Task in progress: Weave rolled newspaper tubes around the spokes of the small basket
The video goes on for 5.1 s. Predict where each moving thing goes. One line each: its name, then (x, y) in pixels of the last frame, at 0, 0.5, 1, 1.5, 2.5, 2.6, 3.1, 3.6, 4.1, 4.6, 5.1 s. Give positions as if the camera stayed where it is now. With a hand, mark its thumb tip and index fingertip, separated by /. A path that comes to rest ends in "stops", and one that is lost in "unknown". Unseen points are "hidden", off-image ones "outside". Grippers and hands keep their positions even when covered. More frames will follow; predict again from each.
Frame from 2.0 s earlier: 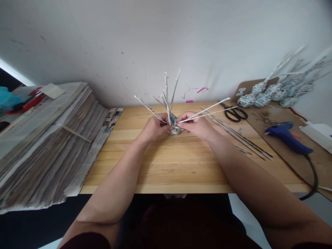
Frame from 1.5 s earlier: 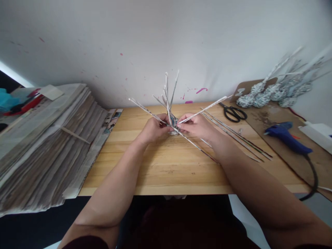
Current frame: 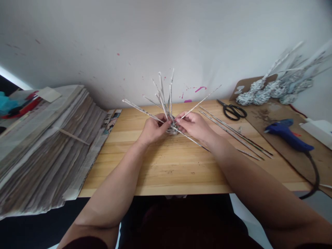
left hand: (172, 122)/(171, 124) (180, 124)/(173, 122) (178, 123)/(170, 123) (173, 124)/(171, 123) (181, 127)/(174, 121) (180, 126)/(173, 122) (180, 125)/(171, 125) (174, 122)/(172, 121) (173, 121)/(171, 124) (175, 122)/(173, 125) (176, 124)/(174, 123)

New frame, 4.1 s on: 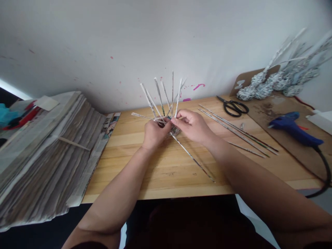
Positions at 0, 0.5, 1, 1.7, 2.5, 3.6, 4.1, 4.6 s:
left hand: (172, 121)/(171, 125) (174, 123)/(172, 125) (175, 125)/(173, 124) (177, 129)/(168, 115) (179, 127)/(169, 116) (173, 131)/(170, 126) (174, 127)/(170, 127) (174, 127)/(172, 129)
right hand: (171, 119)/(176, 124) (173, 121)/(174, 124) (173, 122)/(176, 126) (176, 121)/(177, 122) (177, 121)/(177, 121) (180, 128)/(178, 129) (183, 127)/(180, 127) (185, 125)/(180, 126)

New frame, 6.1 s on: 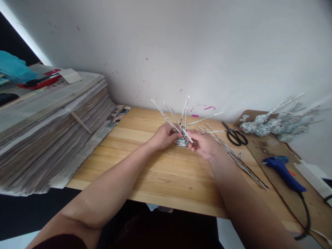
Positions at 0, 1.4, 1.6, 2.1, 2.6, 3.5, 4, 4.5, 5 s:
right hand: (185, 133)/(187, 136) (183, 135)/(187, 134) (184, 130)/(187, 133) (188, 134)/(184, 131) (184, 130)/(189, 125) (186, 129)/(191, 131) (184, 130)/(187, 130) (185, 131)/(182, 128) (184, 131)/(183, 129)

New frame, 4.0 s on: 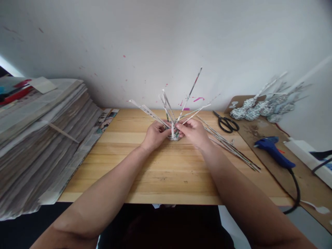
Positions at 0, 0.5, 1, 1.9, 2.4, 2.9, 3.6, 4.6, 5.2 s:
right hand: (173, 125)/(177, 125) (175, 126)/(172, 123) (174, 127)/(173, 124) (173, 125)/(176, 125) (176, 127)/(174, 128) (175, 125)/(177, 125) (179, 127)/(179, 129) (180, 125)/(178, 127) (179, 120)/(181, 121)

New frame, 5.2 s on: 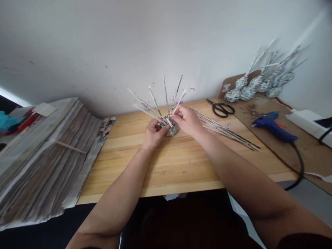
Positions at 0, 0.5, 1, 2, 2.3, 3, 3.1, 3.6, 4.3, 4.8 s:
left hand: (170, 126)/(167, 123) (170, 123)/(167, 122) (169, 123)/(168, 122) (166, 120)/(166, 122) (166, 119)/(165, 123) (167, 124)/(165, 120) (166, 122)/(165, 119) (162, 119)/(166, 119) (164, 122)/(161, 122) (170, 131)/(170, 127)
right hand: (170, 115)/(172, 116) (170, 113)/(173, 115) (168, 118)/(167, 116) (172, 119)/(173, 118) (173, 121)/(170, 122) (169, 124)/(170, 122) (168, 124)/(170, 122) (168, 125)/(169, 122) (168, 125)/(169, 124) (173, 126)/(173, 124)

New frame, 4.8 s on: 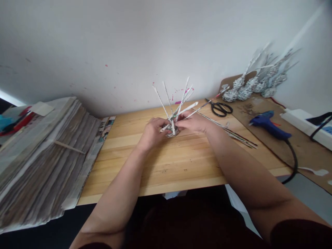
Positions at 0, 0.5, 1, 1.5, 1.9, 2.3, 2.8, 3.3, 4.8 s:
left hand: (171, 130)/(171, 126) (173, 131)/(175, 127) (169, 125)/(170, 124) (166, 124)/(166, 124) (166, 124)/(166, 124) (166, 124)/(166, 124) (170, 125)/(167, 125) (167, 118)/(167, 120) (171, 124)/(166, 125)

